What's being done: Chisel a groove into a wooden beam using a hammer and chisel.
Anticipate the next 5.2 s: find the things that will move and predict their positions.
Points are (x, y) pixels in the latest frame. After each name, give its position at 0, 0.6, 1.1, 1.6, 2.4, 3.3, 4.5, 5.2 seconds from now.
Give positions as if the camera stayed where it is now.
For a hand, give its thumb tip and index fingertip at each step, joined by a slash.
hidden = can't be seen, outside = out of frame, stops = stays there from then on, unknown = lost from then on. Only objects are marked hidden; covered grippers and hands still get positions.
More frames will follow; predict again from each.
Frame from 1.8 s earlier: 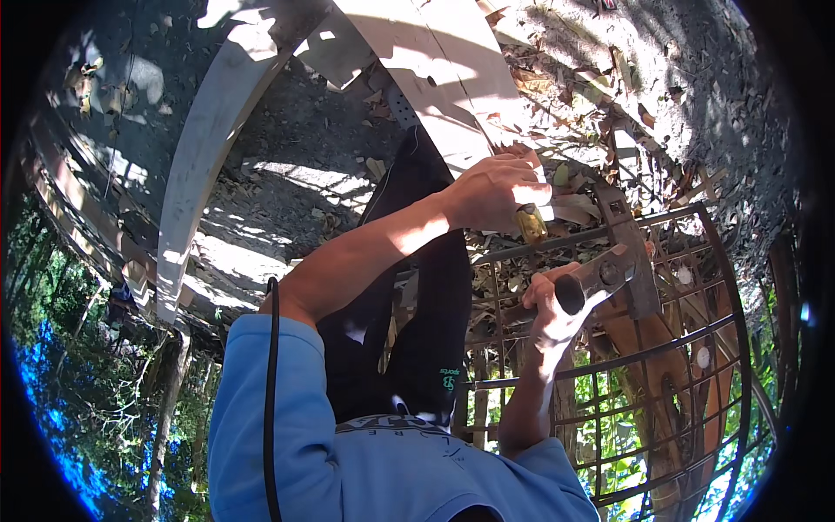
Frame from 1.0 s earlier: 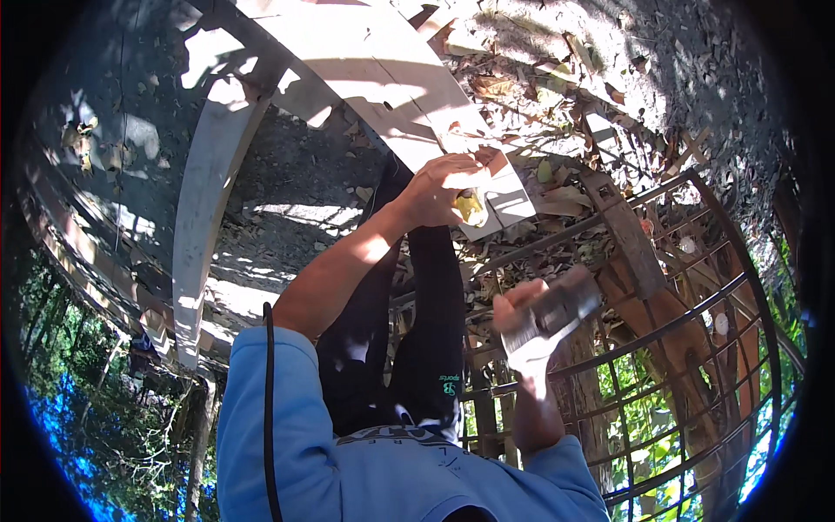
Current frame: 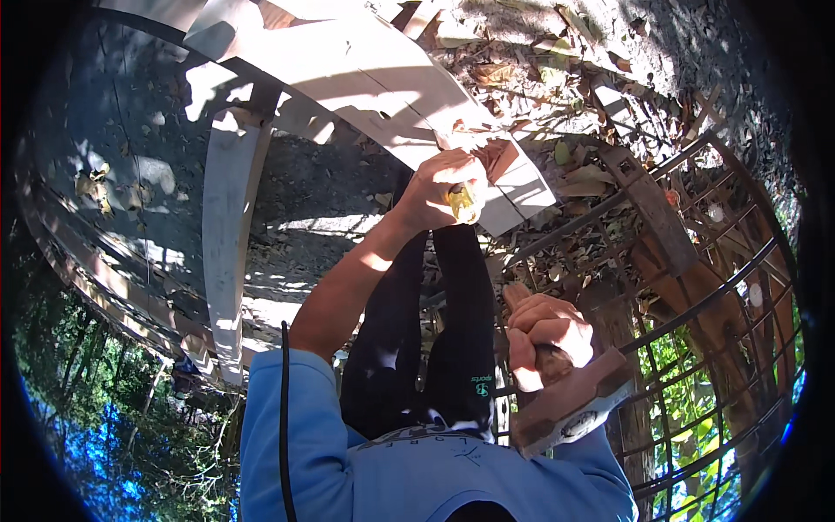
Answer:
chisel with yellow handle: (459, 198) (451, 197) (436, 182) (423, 168) (420, 165) (408, 154) (418, 166) (535, 123)
metal-headed hammer with wooden handle: (564, 386) (480, 227) (474, 216) (445, 274) (562, 235) (576, 136) (546, 74) (632, 124)
left hand: (476, 205)/(467, 183) (468, 202)/(463, 178) (455, 166)/(449, 162) (446, 166)/(443, 163) (443, 159)/(441, 152) (438, 141)/(442, 138) (453, 157)/(429, 133) (558, 153)/(541, 128)
right hand: (509, 330)/(526, 339) (472, 256)/(487, 246) (478, 239)/(487, 229) (460, 266)/(472, 248) (550, 250)/(557, 248) (571, 150)/(576, 143) (544, 90)/(548, 81) (613, 141)/(616, 125)

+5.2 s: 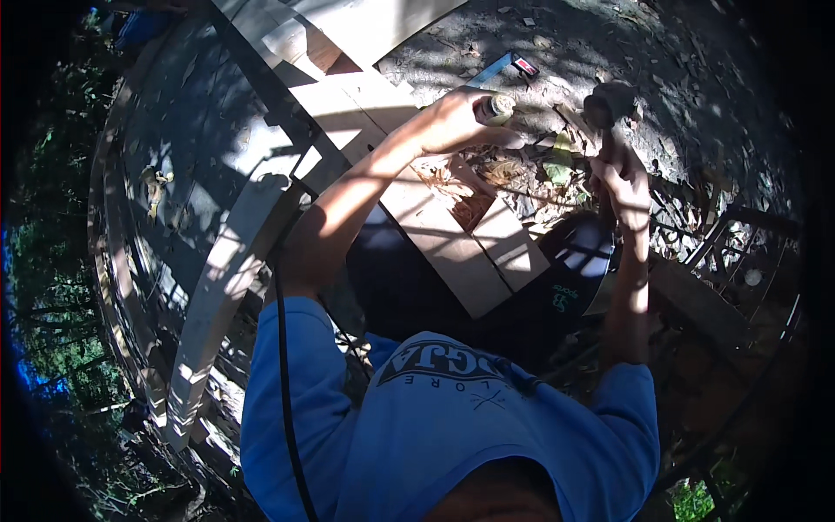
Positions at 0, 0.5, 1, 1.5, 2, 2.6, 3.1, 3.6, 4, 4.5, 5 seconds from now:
chisel with yellow handle: (485, 114) (482, 125) (481, 135) (458, 131) (436, 128) (436, 127) (454, 133) (441, 141) (450, 135) (447, 141) (320, 107)
metal-headed hammer with wooden handle: (608, 133) (621, 206) (608, 203) (499, 134) (690, 192) (687, 153) (558, 103) (481, 141) (674, 65) (525, 238) (485, 246)
left hand: (517, 145)/(498, 128) (506, 151)/(484, 138) (506, 155)/(481, 140) (488, 155)/(485, 134) (458, 157)/(437, 150) (458, 155)/(446, 147) (466, 154)/(452, 148) (457, 152)/(459, 140) (466, 159)/(450, 149) (479, 181)/(462, 166) (362, 112)/(350, 110)
right hand: (595, 157)/(598, 150) (583, 217)/(586, 217) (568, 220)/(575, 216) (492, 170)/(505, 154) (685, 143)/(686, 154) (699, 79)/(695, 102) (554, 158)/(569, 157) (511, 163)/(522, 162) (685, 7)/(675, 17) (513, 255)/(529, 239) (493, 256)/(502, 239)

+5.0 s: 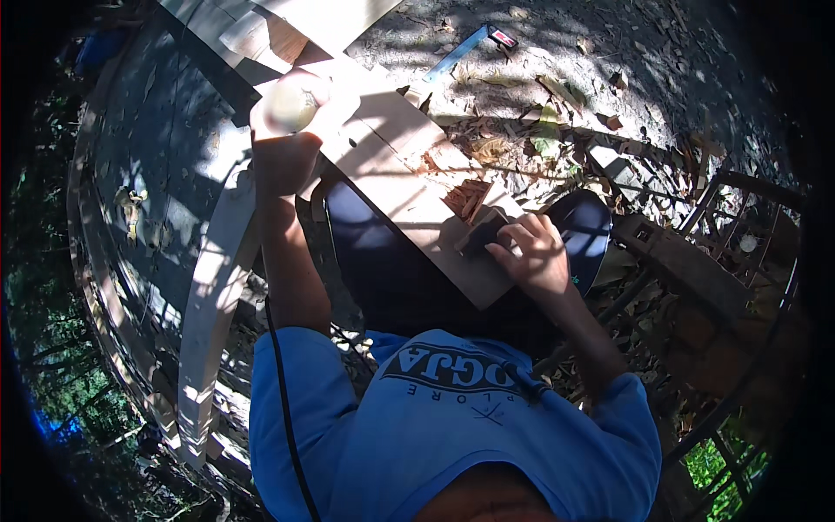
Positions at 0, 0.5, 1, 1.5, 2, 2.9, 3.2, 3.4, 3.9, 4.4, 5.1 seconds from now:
chisel with yellow handle: (292, 107) (345, 143) (343, 151) (369, 99) (415, 135) (451, 133) (431, 114) (503, 159) (456, 116) (407, 104) (476, 158)
metal-headed hammer with wooden handle: (485, 235) (479, 241) (479, 241) (487, 251) (483, 251) (484, 252) (489, 254) (491, 254) (498, 257) (498, 254) (588, 168)
left hand: (340, 106)/(327, 106) (364, 152)/(349, 134) (365, 156)/(348, 140) (376, 95)/(389, 72) (450, 149)/(434, 141) (482, 138)/(472, 134) (472, 120)/(461, 118) (518, 164)/(501, 148) (504, 108)/(490, 102) (441, 111)/(429, 93) (518, 173)/(496, 162)
right hand: (494, 244)/(502, 226) (410, 165)/(417, 170) (448, 155)/(455, 158) (497, 277)/(511, 248) (495, 278)/(510, 249) (493, 275)/(509, 251) (496, 274)/(512, 250) (498, 276)/(513, 252) (501, 275)/(517, 252) (501, 276)/(518, 250) (576, 220)/(585, 200)

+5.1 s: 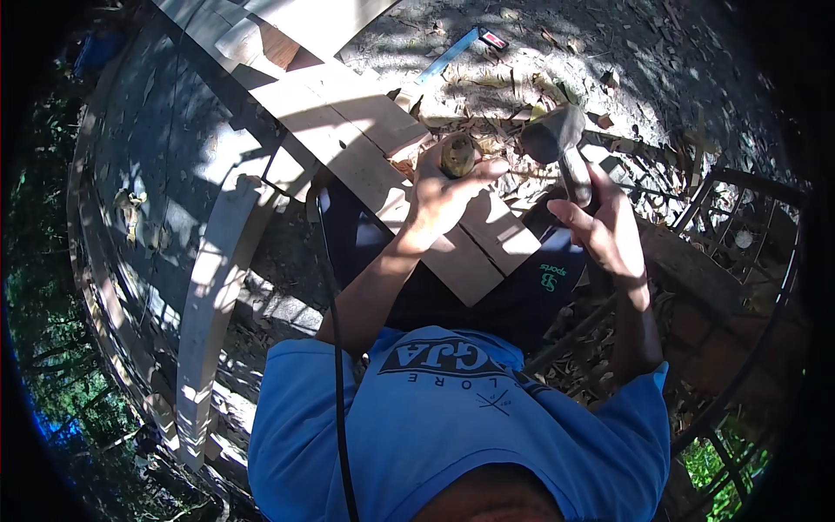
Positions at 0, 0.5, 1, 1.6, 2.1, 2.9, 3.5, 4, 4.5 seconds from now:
chisel with yellow handle: (457, 157) (447, 178) (453, 184) (455, 188) (461, 187) (442, 133) (393, 113) (448, 188) (453, 126)
metal-headed hammer with wooden handle: (569, 163) (508, 114) (486, 133) (627, 55) (517, 134) (538, 228) (530, 243) stops
left hand: (498, 169)/(477, 160) (482, 181)/(471, 182) (485, 184)/(479, 171) (483, 193)/(479, 187) (491, 194)/(485, 186) (474, 153)/(470, 147) (438, 135)/(424, 112) (458, 222)/(459, 198) (460, 128)/(477, 134)
right hand: (557, 214)/(568, 195) (542, 169)/(542, 150) (531, 177)/(523, 146) (586, 119)/(595, 99) (535, 176)/(533, 140) (528, 255)/(535, 249) (518, 263)/(530, 251) (520, 267)/(529, 265) (519, 268)/(526, 264)

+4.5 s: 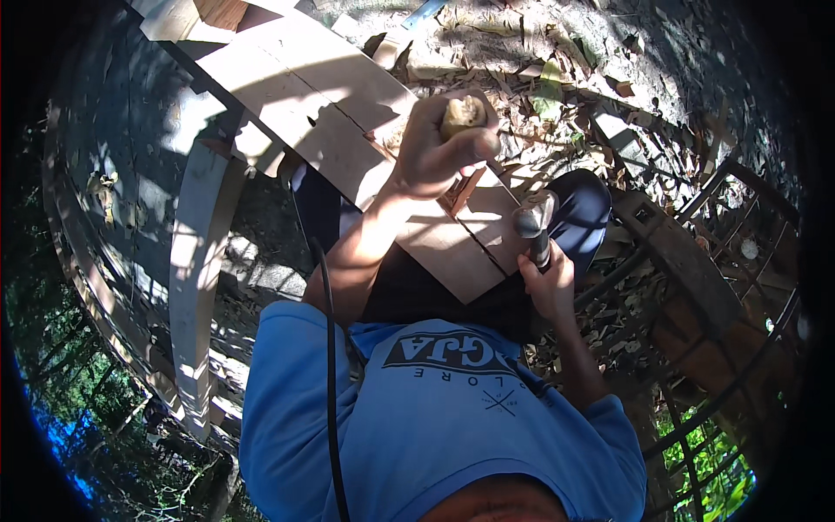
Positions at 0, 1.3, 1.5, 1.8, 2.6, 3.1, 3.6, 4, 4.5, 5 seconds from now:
chisel with yellow handle: (463, 120) (512, 111) (466, 44) (503, 60) (495, 72) (490, 78) (511, 90) (507, 103) (509, 109) (520, 108)
metal-headed hammer with wooden handle: (538, 235) (536, 235) (536, 234) (532, 231) (683, 132) (666, 109) (667, 131) (556, 93) (556, 93) (741, 180)
left hand: (477, 133)/(494, 127) (553, 132)/(517, 121) (529, 67)/(513, 73) (548, 86)/(518, 79) (521, 93)/(516, 101) (515, 105)/(502, 92) (537, 113)/(519, 102) (534, 125)/(523, 113) (525, 134)/(518, 110) (543, 136)/(529, 106)
right hand: (522, 259)/(529, 254) (520, 257)/(526, 259) (520, 254)/(527, 258) (518, 257)/(522, 255) (660, 101)/(656, 101) (647, 57)/(644, 66) (639, 142)/(643, 144) (585, 123)/(590, 107) (631, 94)/(628, 80) (747, 139)/(746, 143)

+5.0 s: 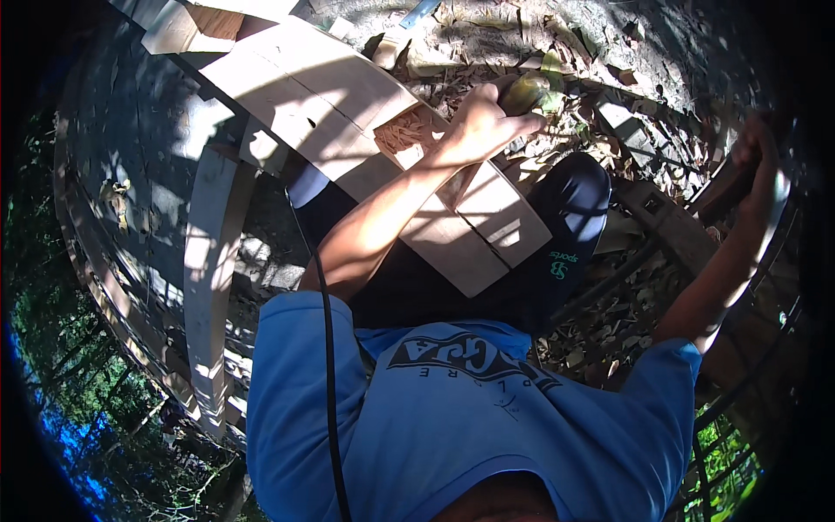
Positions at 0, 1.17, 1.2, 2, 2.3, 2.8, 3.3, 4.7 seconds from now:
chisel with yellow handle: (515, 99) (517, 92) (517, 92) (516, 94) (512, 92) (496, 87) (515, 80) (496, 93)
metal-headed hammer with wooden handle: (746, 163) (592, 135) (599, 141) (695, 114) (568, 105) (610, 197) (615, 174) (657, 126)
left hand: (539, 125)/(524, 97) (536, 117)/(527, 99) (537, 117)/(528, 102) (536, 119)/(522, 113) (535, 115)/(521, 94) (523, 117)/(510, 108) (564, 88)/(542, 76) (500, 114)/(489, 96)
right hand: (750, 119)/(749, 124) (574, 175)/(581, 170) (577, 179)/(585, 176) (643, 111)/(647, 112) (559, 148)/(569, 137) (585, 224)/(594, 221) (588, 201)/(593, 203) (628, 142)/(634, 142)

